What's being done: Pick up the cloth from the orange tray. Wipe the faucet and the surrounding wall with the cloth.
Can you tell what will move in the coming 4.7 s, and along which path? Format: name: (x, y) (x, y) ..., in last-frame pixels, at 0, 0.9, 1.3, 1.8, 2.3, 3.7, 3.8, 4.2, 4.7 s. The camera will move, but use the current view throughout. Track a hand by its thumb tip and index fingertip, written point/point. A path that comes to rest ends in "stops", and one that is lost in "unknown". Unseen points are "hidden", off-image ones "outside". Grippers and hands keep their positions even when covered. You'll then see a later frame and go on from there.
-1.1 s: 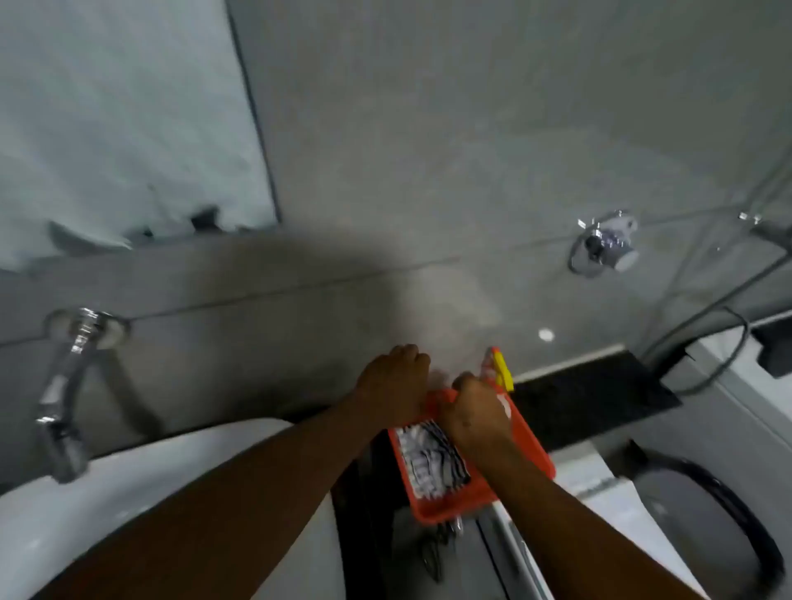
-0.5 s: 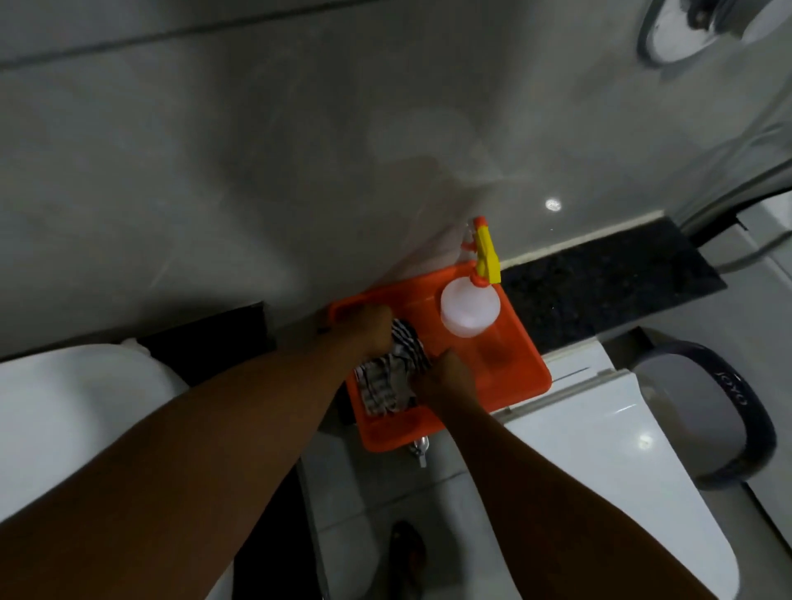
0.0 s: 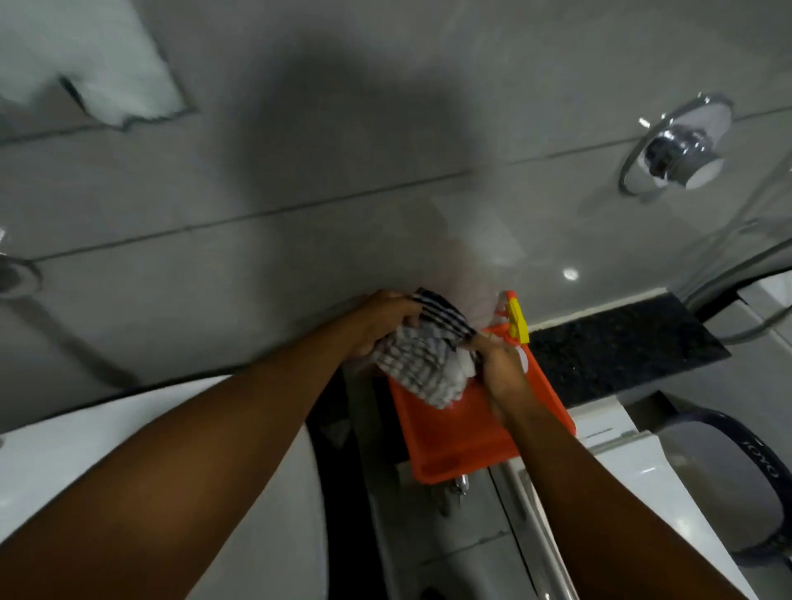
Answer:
black and white checked cloth: (427, 350) outside outside outside hidden outside outside (11, 472) outside
left hand: (415, 319)/(411, 325) outside outside outside/(14, 282) outside outside/(4, 364) outside/(1, 365) (36, 435)/(47, 427) outside
right hand: (459, 349)/(467, 362) outside/(11, 273) (116, 233)/(84, 180) (138, 241)/(105, 163) (141, 241)/(116, 162) (130, 245)/(117, 159) (129, 246)/(111, 161) (132, 247)/(111, 162) (133, 252)/(91, 163)

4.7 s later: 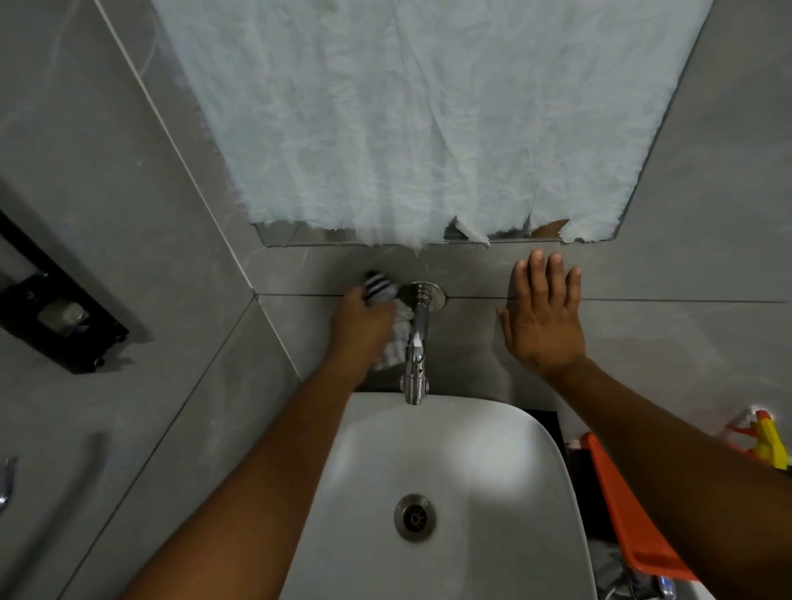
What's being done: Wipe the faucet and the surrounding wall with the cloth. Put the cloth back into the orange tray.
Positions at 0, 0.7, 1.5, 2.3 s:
black and white checked cloth: (389, 322) (409, 284) (428, 425) (560, 483)
left hand: (387, 301)/(388, 299) (433, 310)/(428, 296) (401, 403)/(425, 391) (528, 474)/(537, 454)
right hand: (501, 306)/(528, 257) (502, 305)/(525, 260) (502, 311)/(527, 262) (578, 498)/(569, 473)

